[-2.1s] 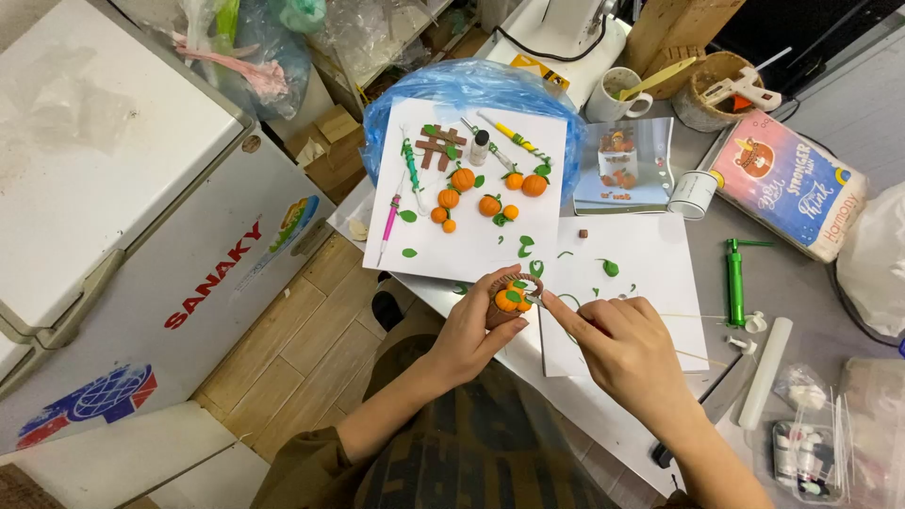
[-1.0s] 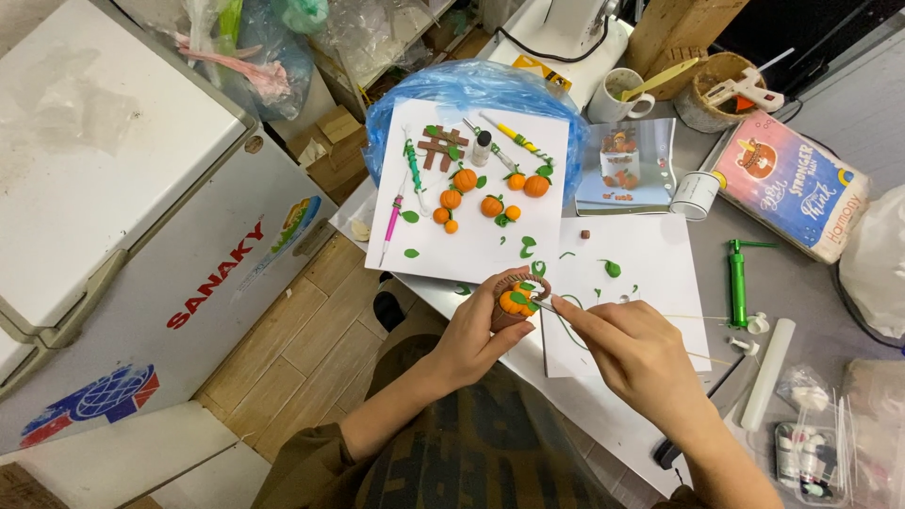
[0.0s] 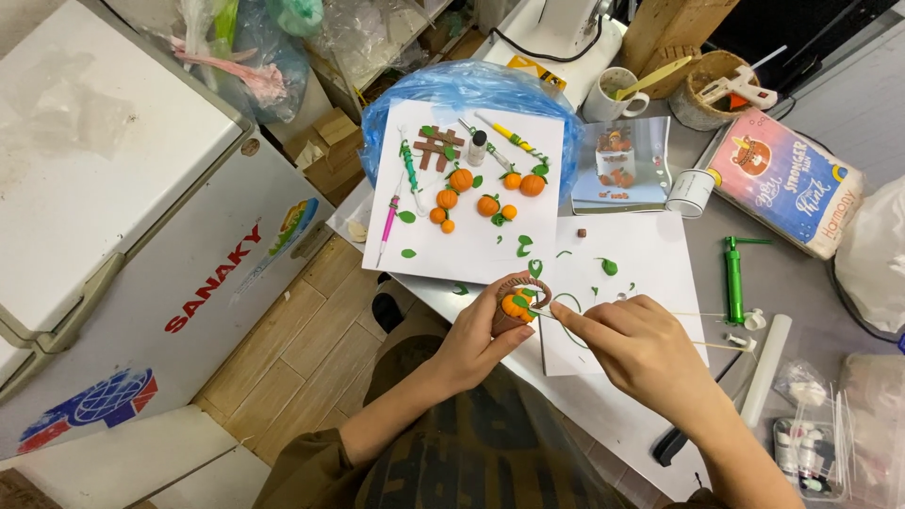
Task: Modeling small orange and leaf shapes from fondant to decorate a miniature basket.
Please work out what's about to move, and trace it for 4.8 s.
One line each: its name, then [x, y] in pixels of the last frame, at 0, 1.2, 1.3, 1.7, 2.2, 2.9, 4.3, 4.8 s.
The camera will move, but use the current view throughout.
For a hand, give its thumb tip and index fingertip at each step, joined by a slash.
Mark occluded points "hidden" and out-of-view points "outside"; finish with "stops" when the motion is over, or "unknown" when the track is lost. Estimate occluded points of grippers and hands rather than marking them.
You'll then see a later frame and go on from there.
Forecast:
miniature brown fondant basket with oranges: [516, 307] [516, 254] [526, 251] [545, 213] [554, 195] [520, 188] [528, 119] [517, 95]
small red-handled scissors: [543, 314] [680, 338] stops
left hand: [528, 328]/[524, 279] [518, 288]/[517, 241] [529, 284]/[520, 227] [527, 247]/[513, 203] [529, 263]/[532, 225] [511, 218]/[502, 185] [520, 151]/[508, 113] [521, 131]/[504, 96]
right hand: [588, 334]/[552, 306] [600, 284]/[611, 262] [550, 294]/[556, 255] [540, 241]/[550, 210] [552, 230]/[555, 195] [556, 206]/[565, 173] [552, 139]/[525, 112] [530, 122]/[521, 84]

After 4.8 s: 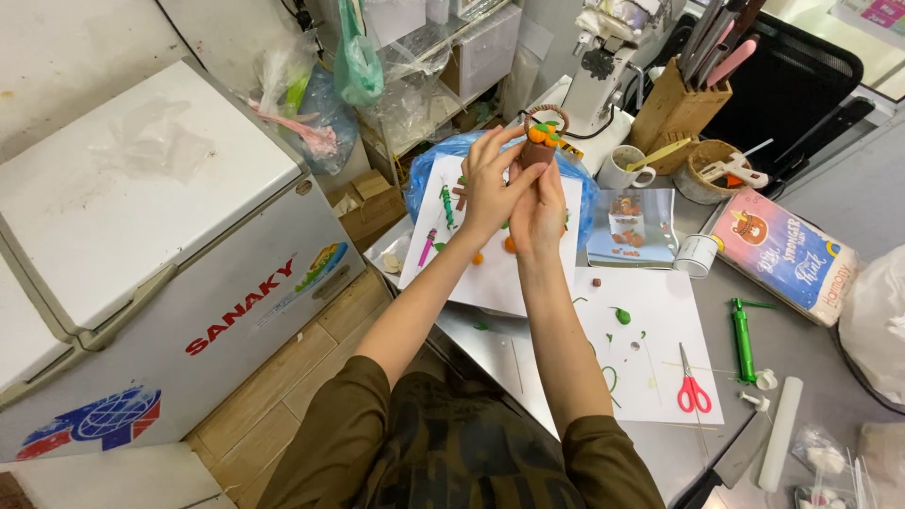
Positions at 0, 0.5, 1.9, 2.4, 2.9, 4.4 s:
miniature brown fondant basket with oranges: [540, 143] [529, 164] [528, 159] [528, 161] [532, 176] [608, 176]
left hand: [543, 168]/[530, 143] [527, 164]/[512, 141] [526, 161]/[514, 146] [493, 136]/[503, 133] [515, 141]/[514, 136] [612, 149]/[605, 127]
right hand: [549, 164]/[543, 137] [543, 182]/[532, 158] [541, 181]/[528, 159] [543, 183]/[531, 161] [546, 197]/[537, 176] [616, 200]/[611, 171]

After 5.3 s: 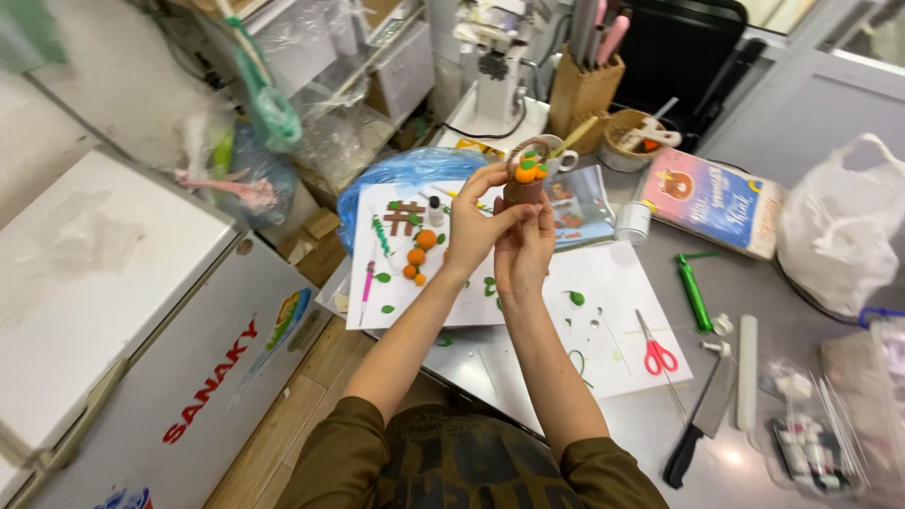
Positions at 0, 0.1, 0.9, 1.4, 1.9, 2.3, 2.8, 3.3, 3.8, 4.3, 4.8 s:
miniature brown fondant basket with oranges: [526, 175] [557, 173] [676, 212] [618, 196] [624, 208] [656, 225] [654, 224] [656, 225] [652, 227] [647, 226] [643, 223]
left hand: [535, 212]/[520, 177] [557, 212]/[541, 172] [664, 244]/[655, 209] [593, 210]/[598, 194] [559, 210]/[605, 205] [591, 217]/[636, 219] [589, 216]/[632, 214] [587, 217]/[631, 214] [583, 217]/[631, 220] [578, 215]/[625, 216] [571, 215]/[624, 220]
right hand: [533, 207]/[533, 181] [567, 204]/[561, 177] [738, 285]/[676, 211] [682, 262]/[617, 195] [680, 285]/[626, 209] [708, 303]/[658, 225] [707, 299]/[657, 226] [705, 305]/[656, 227] [700, 305]/[652, 228] [695, 300]/[647, 227] [693, 299]/[643, 225]

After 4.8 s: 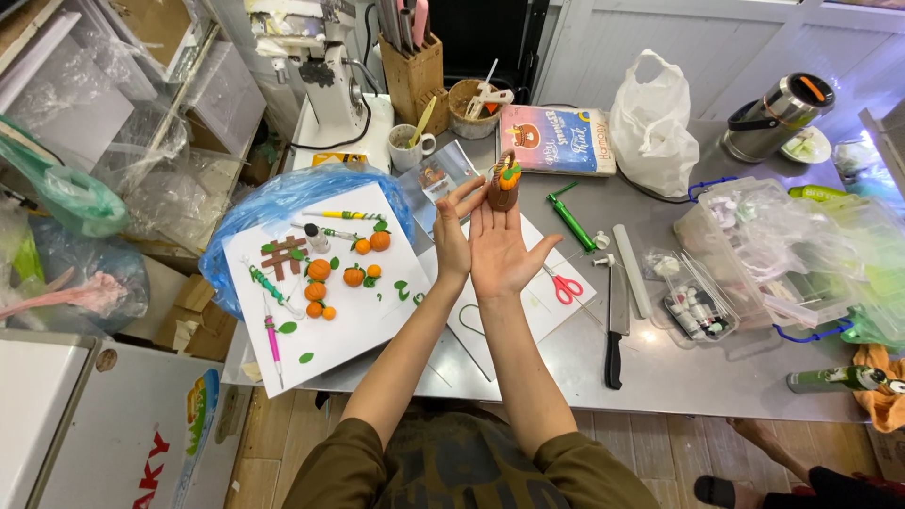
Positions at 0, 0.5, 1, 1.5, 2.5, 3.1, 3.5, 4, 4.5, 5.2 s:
miniature brown fondant basket with oranges: [505, 184] [457, 187] [344, 223] [323, 237] [369, 212] [403, 172] [414, 147] [432, 120] [428, 131] [332, 216]
left hand: [438, 201]/[488, 187] [433, 198]/[441, 186] [317, 239]/[322, 229] [331, 261]/[311, 239] [378, 237]/[350, 218] [416, 197]/[387, 176] [410, 206]/[378, 169] [325, 227]/[336, 203] [410, 213]/[380, 179] [360, 240]/[323, 217]
right hand: [567, 235]/[505, 185] [483, 205]/[463, 183] [359, 247]/[354, 221] [349, 257]/[345, 233] [427, 187]/[366, 161] [476, 149]/[425, 87] [486, 132]/[434, 67] [505, 107]/[456, 33] [502, 119]/[451, 44] [418, 143]/[381, 117]

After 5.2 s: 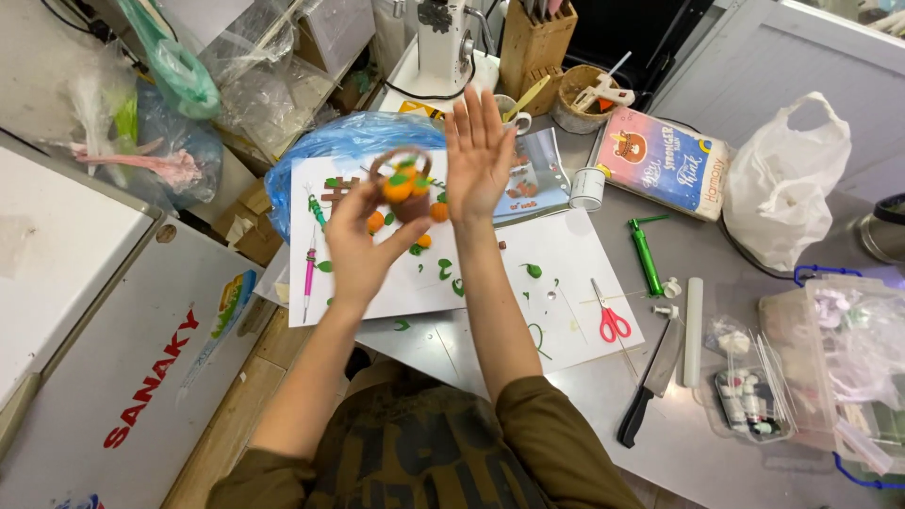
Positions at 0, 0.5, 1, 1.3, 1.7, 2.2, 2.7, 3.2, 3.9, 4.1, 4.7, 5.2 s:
miniature brown fondant basket with oranges: [404, 188] [355, 242] [342, 229] [337, 234] [340, 231] [356, 243] [382, 245] [384, 239] [387, 239] [388, 240] [391, 243] [390, 254]
black bottle cap with applicator brush: [377, 183] [377, 183] [375, 182] [375, 170] [390, 143] [430, 194] [433, 215] [445, 203] [452, 204] [452, 207] [455, 209] [463, 200]
left hand: [425, 221]/[396, 186] [353, 264]/[339, 233] [338, 252]/[332, 232] [331, 255]/[325, 234] [342, 257]/[334, 229] [339, 258]/[373, 234] [356, 265]/[391, 242] [362, 263]/[398, 243] stops
right hand: [517, 129]/[486, 90] [438, 150]/[435, 139] [369, 196]/[377, 174] [366, 185]/[374, 167] [378, 154]/[387, 140] [427, 202]/[426, 181] [424, 228]/[425, 197] [434, 215]/[438, 186] [441, 216]/[445, 187] [442, 218]/[444, 191] [443, 219]/[444, 193] [454, 212]/[454, 186]

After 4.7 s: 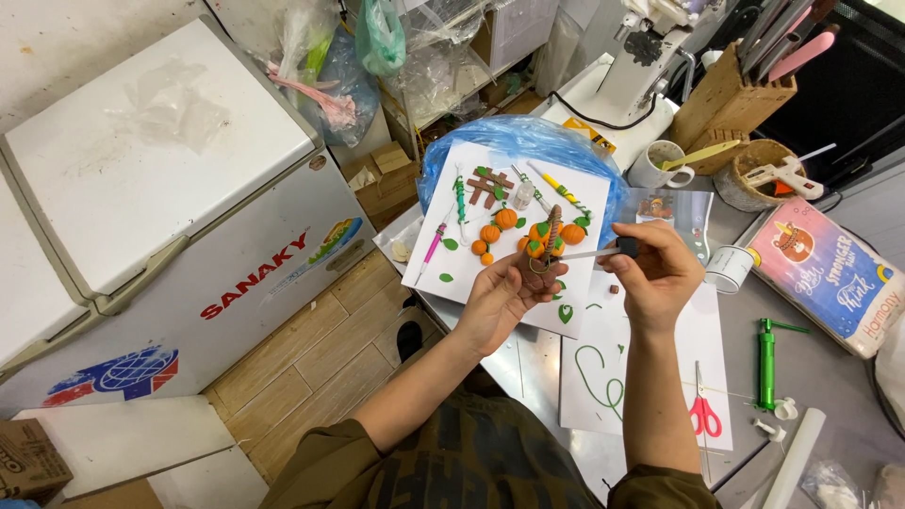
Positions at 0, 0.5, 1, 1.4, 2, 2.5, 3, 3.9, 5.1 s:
miniature brown fondant basket with oranges: [542, 252] [535, 261] [459, 270] [455, 263] [472, 266] [490, 274] [486, 237] [699, 113] [864, 283]
black bottle cap with applicator brush: [626, 247] [637, 242] [556, 158] [533, 177] [602, 205] [578, 243] [605, 187] [531, 185] [531, 185]
left hand: [512, 268]/[547, 254] [505, 264]/[545, 256] [434, 270]/[475, 260] [430, 265]/[465, 258] [454, 267]/[487, 256] [469, 274]/[509, 267] [461, 230]/[487, 225] [665, 118]/[674, 79] [849, 280]/outside
right hand: [610, 252]/[620, 228] [623, 249]/[632, 224] [544, 165]/[559, 142] [524, 184]/[533, 169] [586, 215]/[608, 190] [565, 257]/[589, 227] [592, 193]/[613, 175] [550, 214]/[572, 182] [667, 359]/[677, 351]

